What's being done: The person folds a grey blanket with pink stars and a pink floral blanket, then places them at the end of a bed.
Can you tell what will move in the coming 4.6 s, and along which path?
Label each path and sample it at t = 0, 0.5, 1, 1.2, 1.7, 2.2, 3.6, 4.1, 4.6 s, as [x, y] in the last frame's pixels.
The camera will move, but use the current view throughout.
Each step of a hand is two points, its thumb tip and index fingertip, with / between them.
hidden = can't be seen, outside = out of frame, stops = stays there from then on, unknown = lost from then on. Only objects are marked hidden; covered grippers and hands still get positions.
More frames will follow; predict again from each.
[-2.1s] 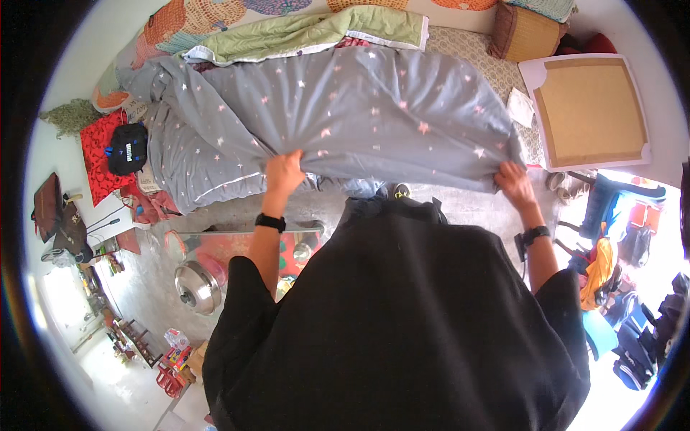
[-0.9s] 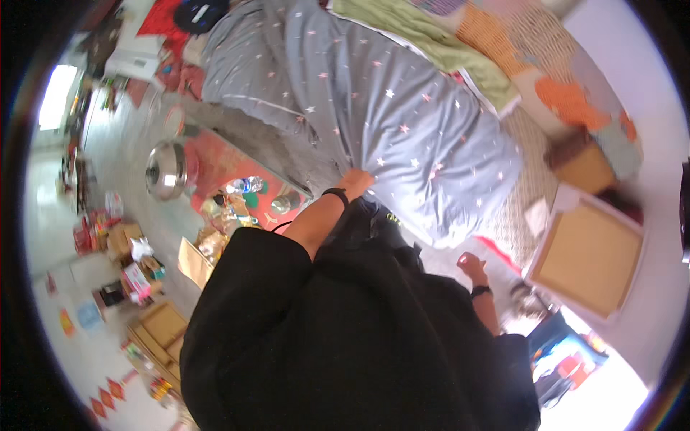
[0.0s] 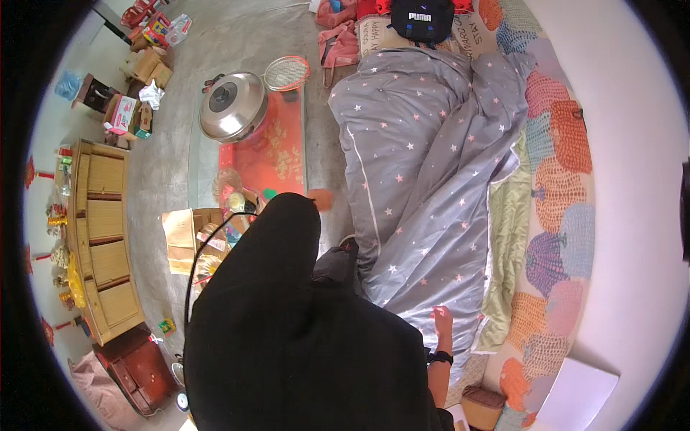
grey blanket with pink stars: [429, 178] [429, 178] [429, 178] [429, 178] [429, 172] [420, 134] [391, 170] [394, 194] [409, 187]
left hand: [331, 209]/[325, 207] [303, 186]/[299, 184] [316, 119]/[313, 120] [338, 109]/[336, 110] [375, 115]/[372, 116] [390, 57]/[380, 45] [312, 64]/[320, 59] [338, 77]/[337, 79] [343, 84]/[328, 94]
right hand: [435, 309]/[434, 308] [405, 285]/[407, 285] [431, 175]/[435, 172] [468, 144]/[476, 138] [491, 98]/[499, 102] [392, 88]/[391, 79] [360, 117]/[373, 114] [371, 94]/[373, 91] [430, 91]/[438, 87]

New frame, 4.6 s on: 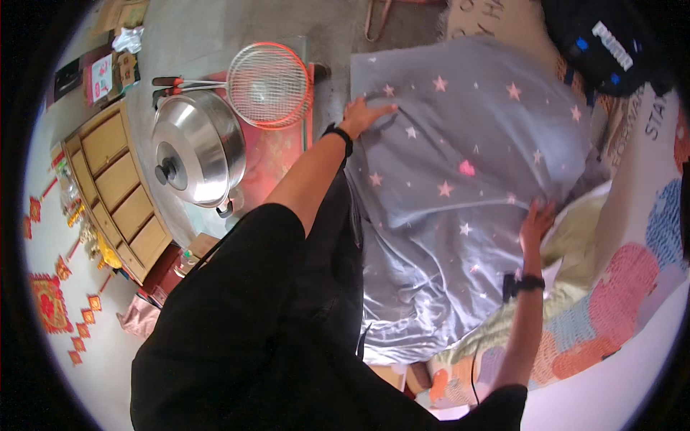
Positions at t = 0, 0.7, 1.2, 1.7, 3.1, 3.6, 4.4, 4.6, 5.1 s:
grey blanket with pink stars: [458, 194] [468, 191] [485, 203] [503, 234] [451, 254] [445, 241] [485, 209] [489, 223] [413, 307]
left hand: [400, 112]/[371, 102] [371, 98]/[386, 112] [370, 208]/[383, 172] [484, 126]/[471, 116] [520, 191]/[503, 187] [457, 130]/[448, 113] [488, 68]/[475, 69] [505, 96]/[505, 91] [500, 237]/[517, 222]
right hand: [539, 207]/[555, 201] [566, 126]/[576, 124] [626, 290]/[641, 282] [650, 241]/[664, 237] [395, 330]/[391, 323] [363, 279]/[357, 283] [422, 245]/[435, 247] [430, 276]/[433, 271] [354, 317]/[354, 309]

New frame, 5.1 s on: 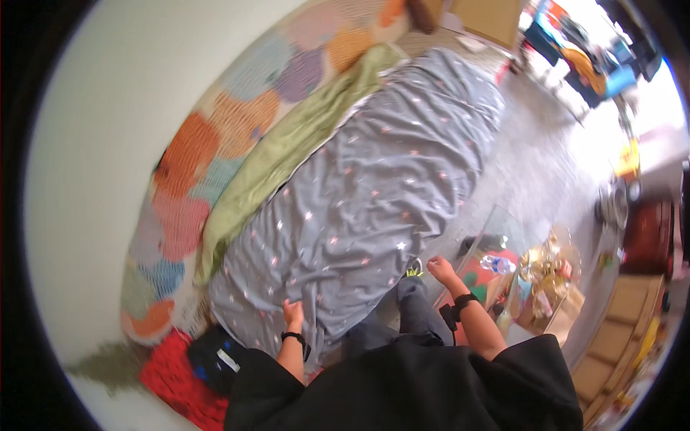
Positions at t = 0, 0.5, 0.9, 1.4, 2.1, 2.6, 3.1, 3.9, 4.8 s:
grey blanket with pink stars: [356, 199] [356, 199] [356, 199] [356, 199] [356, 199] [432, 113] [446, 96] [464, 31] [447, 66]
left hand: [296, 304]/[286, 303] [436, 184]/[435, 178] [439, 152]/[431, 151] [485, 108]/[480, 109] [517, 130]/[519, 137] [488, 80]/[490, 88] [490, 97]/[481, 97] [483, 17]/[478, 24] [482, 57]/[467, 56]
right hand: [423, 263]/[425, 260] [500, 231]/[497, 232] [526, 212]/[522, 214] [537, 205]/[534, 207] [537, 75]/[538, 76] [440, 46]/[436, 45] [428, 52]/[426, 55] outside [401, 0]/[397, 4]

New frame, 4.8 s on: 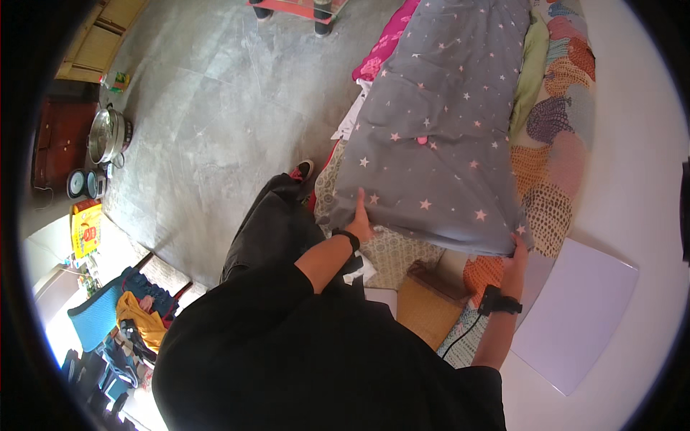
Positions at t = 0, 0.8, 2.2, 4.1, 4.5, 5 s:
grey blanket with pink stars: [442, 124] [438, 117] [448, 61] [458, 54] [460, 63] [456, 65]
left hand: [363, 189]/[371, 209] [348, 183]/[337, 186] [386, 72]/[376, 74] [445, 58]/[451, 62] [420, 28]/[415, 19] [418, 27]/[411, 31]
right hand: [515, 236]/[513, 232] [488, 243]/[486, 243] [414, 120]/[408, 126] [480, 81]/[477, 69] [529, 93]/[533, 87] [435, 87]/[451, 90]

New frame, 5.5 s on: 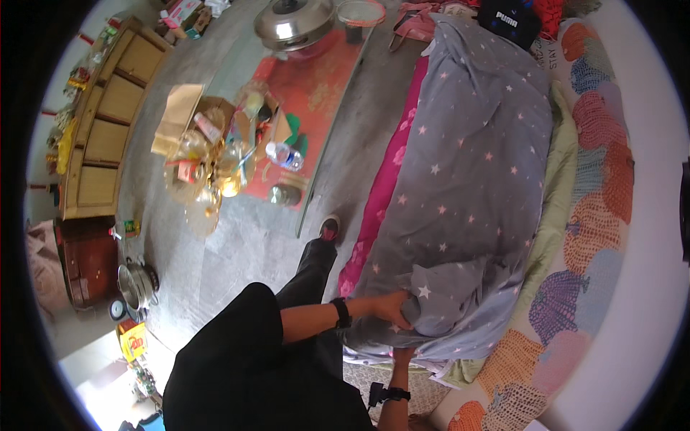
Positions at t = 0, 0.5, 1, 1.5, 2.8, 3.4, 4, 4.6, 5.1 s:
grey blanket with pink stars: [469, 199] [474, 167] [474, 167] [474, 167] [463, 214] [458, 214] [473, 194] [474, 188] [478, 123]
left hand: [409, 319]/[418, 301] [373, 190]/[366, 192] [341, 162]/[335, 159] [411, 160]/[410, 156] [456, 248]/[449, 241] [429, 259]/[431, 237] [456, 267]/[470, 256] [421, 218]/[433, 207] [406, 162]/[404, 167]
right hand: [393, 335]/[411, 325] [421, 267]/[428, 266] [415, 258]/[414, 260] [415, 254]/[420, 259] [382, 292]/[399, 308] [385, 329]/[379, 335] [394, 321]/[384, 337] [450, 315]/[450, 328] [535, 139]/[536, 143]

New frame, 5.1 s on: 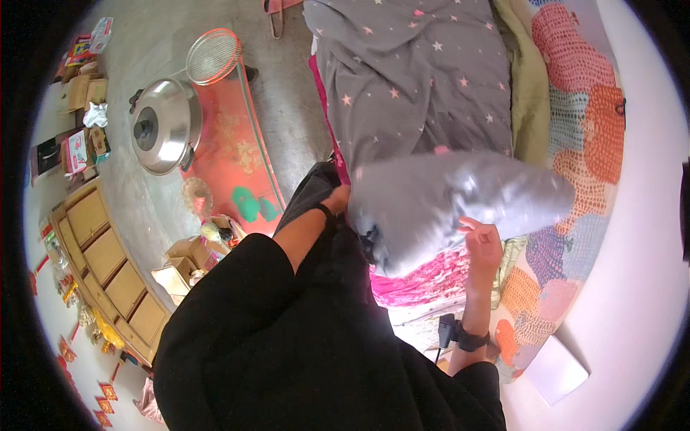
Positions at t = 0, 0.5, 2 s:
grey blanket with pink stars: [426, 124] [448, 130] [444, 120]
left hand: [370, 197]/[370, 197] [406, 169]/[378, 152] [398, 233]/[394, 210]
right hand: [479, 240]/[483, 238] [456, 223]/[473, 210] [510, 224]/[499, 211]

